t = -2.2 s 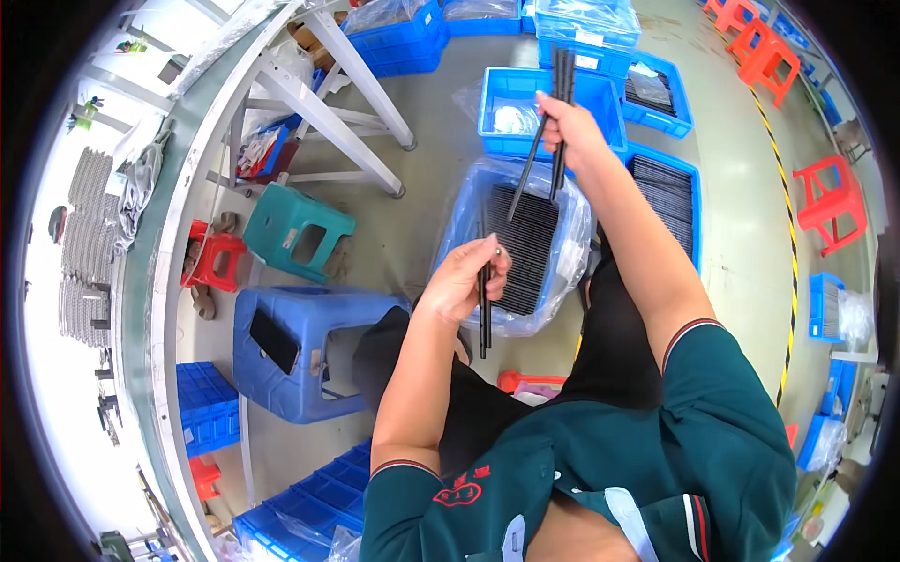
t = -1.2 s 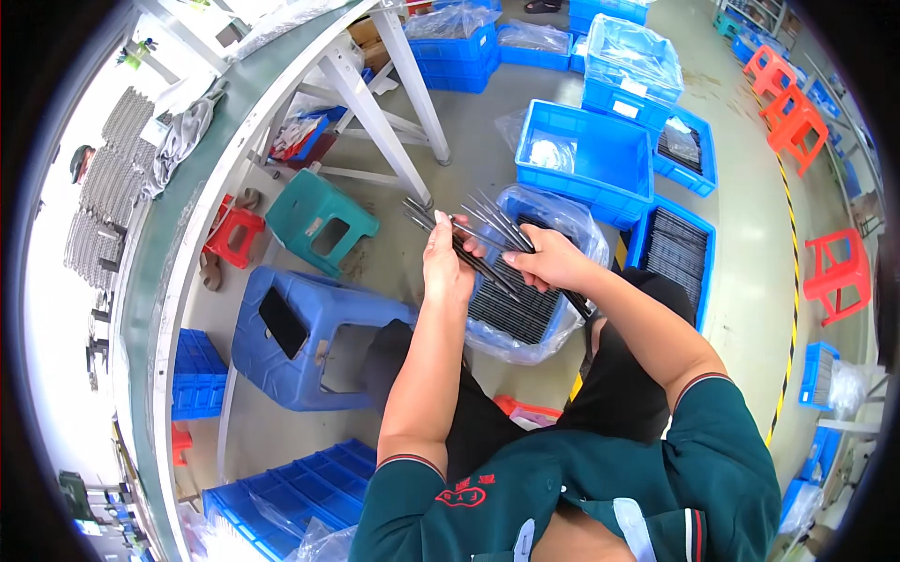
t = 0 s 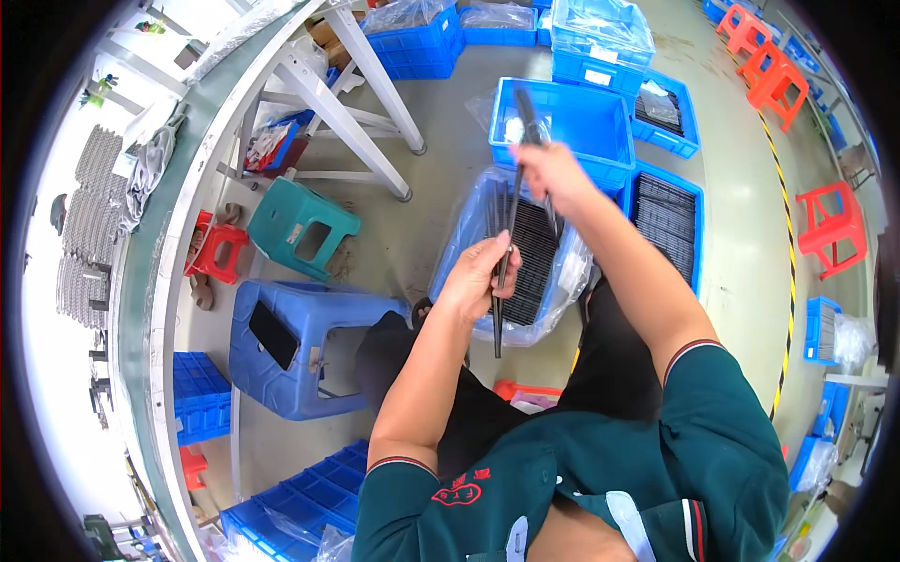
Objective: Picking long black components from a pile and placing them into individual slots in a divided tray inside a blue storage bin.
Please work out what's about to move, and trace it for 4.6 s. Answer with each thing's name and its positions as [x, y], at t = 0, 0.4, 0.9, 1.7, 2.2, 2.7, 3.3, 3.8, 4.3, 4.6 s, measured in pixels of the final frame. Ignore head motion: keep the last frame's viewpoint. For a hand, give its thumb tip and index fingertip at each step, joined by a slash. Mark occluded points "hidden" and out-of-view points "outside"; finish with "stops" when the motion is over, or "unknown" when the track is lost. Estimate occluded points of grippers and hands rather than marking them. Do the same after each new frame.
bundle of black rods: [539, 159] [545, 150] [577, 133] [492, 202] [514, 230] [503, 222] [509, 243] [512, 251] [506, 209] [532, 157]
bundle of black rods: [498, 274] [480, 279] [492, 299] [478, 272] [436, 252] [443, 272] [439, 248] [464, 248] [487, 279] [499, 295]
small metal ring gauge: [506, 247] hidden hidden hidden hidden hidden [432, 216] [465, 231] [496, 247] [514, 257]
left hand: [502, 230]/[511, 260] [476, 225]/[496, 254] [498, 245]/[499, 273] [462, 220]/[477, 245] [406, 209]/[424, 207] [427, 219]/[450, 217] [427, 209]/[451, 218] [449, 209]/[468, 222] [466, 218]/[485, 238] [510, 247]/[516, 269]
right hand: [515, 147]/[527, 159] [522, 130]/[535, 143] [564, 105]/[570, 119] [473, 203]/[492, 214] [487, 237]/[494, 235] [493, 238]/[506, 223] [476, 238]/[487, 242] [475, 231]/[482, 240] [475, 206]/[481, 215] [508, 140]/[517, 154]

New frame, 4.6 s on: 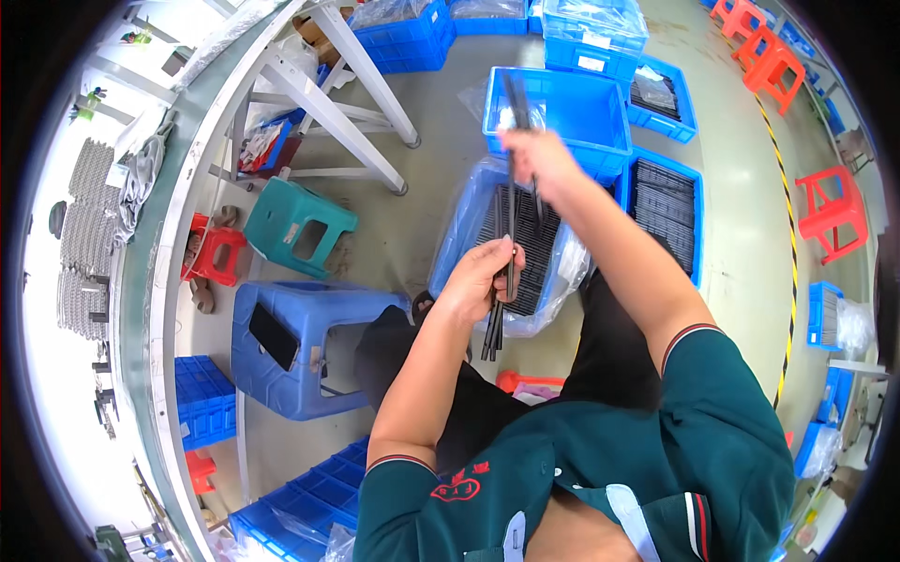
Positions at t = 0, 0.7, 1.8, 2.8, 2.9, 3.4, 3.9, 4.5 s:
bundle of black rods: [526, 146] [487, 195] [500, 226] [490, 196] [492, 193] [551, 130] [480, 185] [502, 231]
bundle of black rods: [498, 288] [486, 282] [458, 246] [486, 276] [487, 277] [481, 280] [475, 272] [433, 246]
small metal ring gauge: [512, 249] [484, 236] hidden hidden hidden [483, 245] [470, 229] [406, 216]
left hand: [507, 238]/[514, 261] [468, 222]/[488, 243] [431, 200]/[453, 206] [462, 209]/[482, 228] [468, 211]/[488, 229] [473, 233]/[490, 254] [454, 219]/[475, 233] [390, 209]/[415, 210]
right hand: [501, 129]/[511, 144] [460, 193]/[485, 197] [475, 223]/[481, 222] [467, 200]/[474, 209] [465, 202]/[476, 213] [527, 111]/[535, 128] [461, 188]/[482, 195] [474, 240]/[481, 237]

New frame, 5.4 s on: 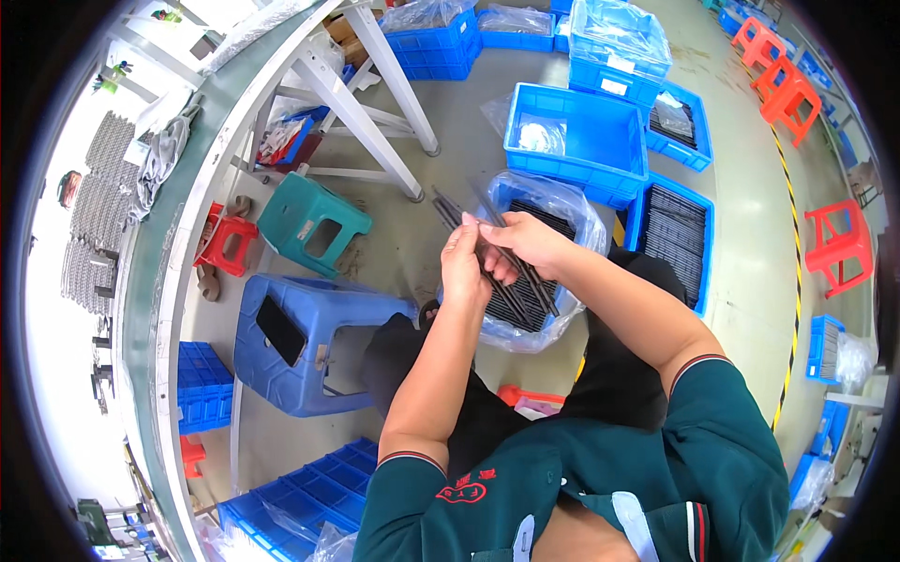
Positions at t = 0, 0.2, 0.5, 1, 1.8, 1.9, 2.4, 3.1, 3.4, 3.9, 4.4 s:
bundle of black rods: [517, 253] [518, 216] [519, 210] [530, 196] [516, 240] [517, 243] [529, 256] [555, 164] [550, 184] [501, 216] [511, 255]
bundle of black rods: [481, 257] [472, 256] [499, 282] [495, 280] [450, 252] [452, 253] [488, 259] [511, 291] [496, 280] [493, 279] [456, 255]
small metal ring gauge: hidden hidden hidden [491, 241] [425, 218] [428, 218] [465, 232] [521, 253] [491, 243] [481, 233] [433, 216]
left hand: [459, 218]/[480, 233] [453, 216]/[471, 231] [491, 231]/[504, 252] [478, 229]/[499, 252] [411, 215]/[436, 216] [412, 215]/[439, 216] [469, 216]/[488, 232] [507, 238]/[519, 261] [479, 231]/[499, 253] [464, 222]/[485, 242] [416, 213]/[442, 219]
right hand: [480, 229]/[487, 243] [489, 210]/[498, 220] [484, 186]/[493, 202] [497, 176]/[511, 195] [497, 240]/[494, 241] [498, 243]/[493, 243] [490, 225]/[480, 225] [534, 132]/[533, 152] [523, 148]/[532, 165] [479, 217]/[491, 223] [502, 250]/[481, 227]

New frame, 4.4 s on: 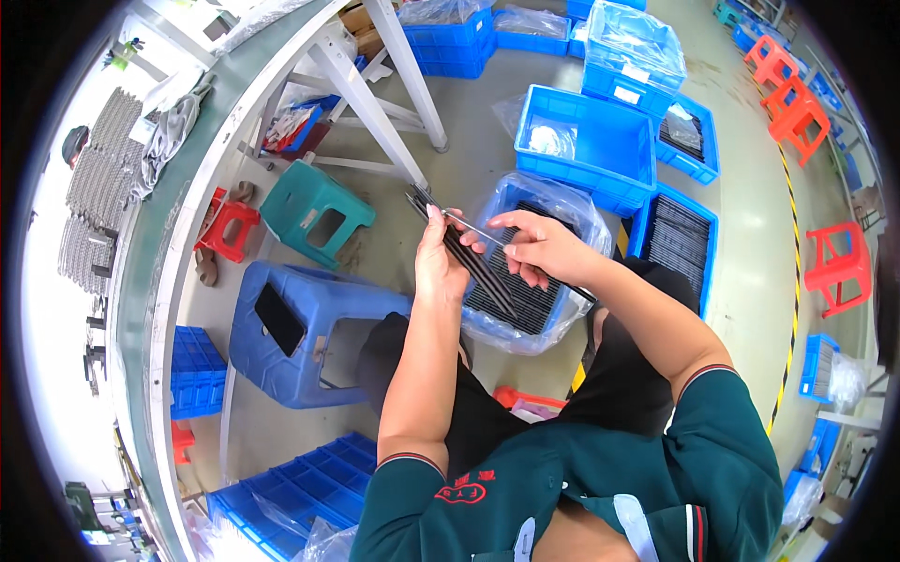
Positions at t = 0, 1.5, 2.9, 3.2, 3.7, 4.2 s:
bundle of black rods: [464, 253] [506, 273] [534, 241] [545, 241] [551, 239] hidden
small metal ring gauge: [443, 212] [506, 239] [401, 244] [398, 245] [399, 249] [429, 233]
left hand: [427, 208]/[452, 216] [495, 225]/[511, 245] [383, 232]/[417, 258] [379, 232]/[413, 258] [379, 236]/[416, 261] [413, 220]/[443, 243]
right hand: [512, 250]/[491, 226] [513, 179]/[522, 199] [523, 244]/[531, 236] [530, 251]/[541, 238] [548, 252]/[551, 243] [586, 206]/[584, 201]

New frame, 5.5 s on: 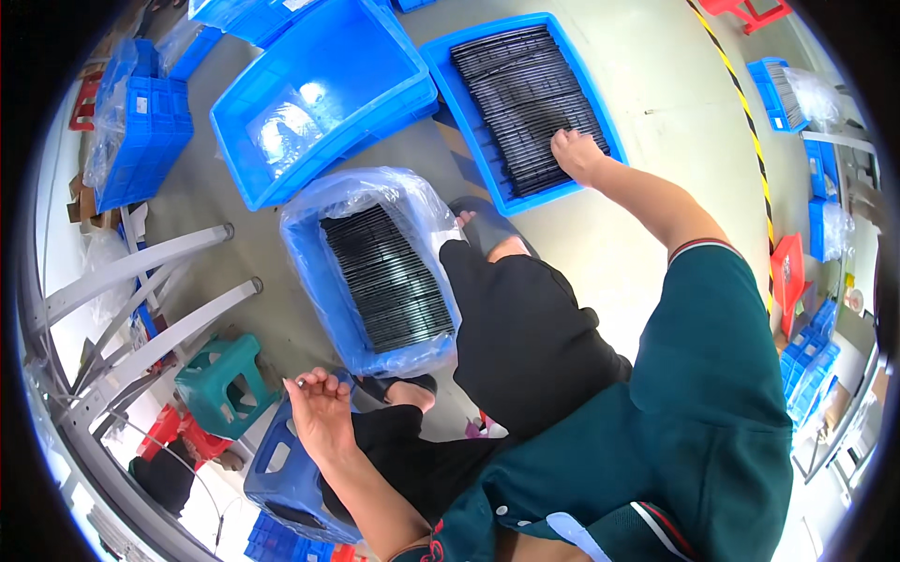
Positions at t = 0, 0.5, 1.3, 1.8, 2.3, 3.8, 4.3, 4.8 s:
small metal ring gauge: [301, 384] [298, 389] [296, 404] [289, 400] [254, 441] [293, 433] [281, 430] [357, 435]
bundle of black rods: [555, 157] [557, 152] [564, 160] [462, 145] [335, 437] [322, 422] [334, 403] [260, 336]
small bunch of black rods: hidden hidden hidden hidden hidden [293, 433] [307, 434] [342, 459]
left hand: [284, 385]/[308, 384] [281, 389]/[305, 388] [278, 408]/[301, 406] [274, 403]/[298, 398] [247, 448]/[261, 434] [280, 436]/[309, 428] [270, 432]/[293, 425] [334, 435]/[363, 434]
right hand: [574, 164]/[559, 138] [559, 148]/[555, 140] [574, 161]/[567, 153] [452, 157]/[474, 156] [338, 450]/[348, 436] [296, 433]/[317, 433] [299, 420]/[308, 404] [234, 348]/[259, 345]

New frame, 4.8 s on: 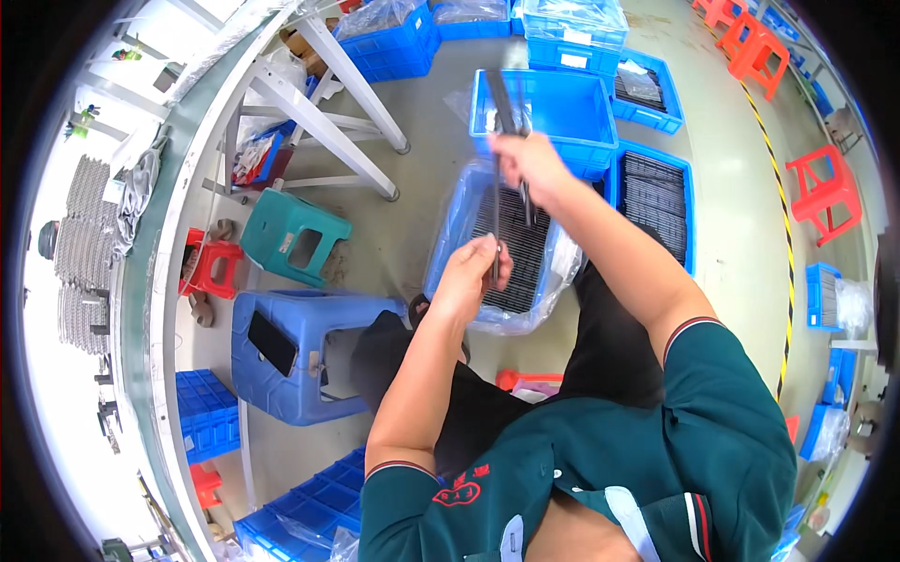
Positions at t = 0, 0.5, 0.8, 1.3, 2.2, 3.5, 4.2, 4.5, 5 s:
small metal ring gauge: [498, 247] [485, 241] [430, 230] [399, 216] [409, 207] [485, 242] [397, 209] [410, 209] [445, 209]
bundle of black rods: [513, 146] [471, 195] [485, 215] [495, 231] [484, 234] [481, 194] [493, 225] stops
small bunch of black rods: [462, 260] [486, 290] [438, 276] [417, 242] [399, 229] [488, 283] [418, 239] [425, 238] [439, 230]
left hand: [486, 232]/[498, 254] [476, 232]/[490, 247] [422, 219]/[436, 235] [383, 211]/[404, 212] [405, 202]/[424, 208] [477, 228]/[490, 251] [386, 206]/[407, 210] [397, 204]/[417, 206] [434, 201]/[450, 216]
right hand: [492, 137]/[502, 151] [452, 190]/[470, 207] [460, 215]/[471, 220] [467, 236]/[482, 237] [458, 231]/[472, 238] [460, 196]/[477, 209] [471, 235]/[481, 232] [473, 236]/[485, 235] [465, 208]/[476, 220]

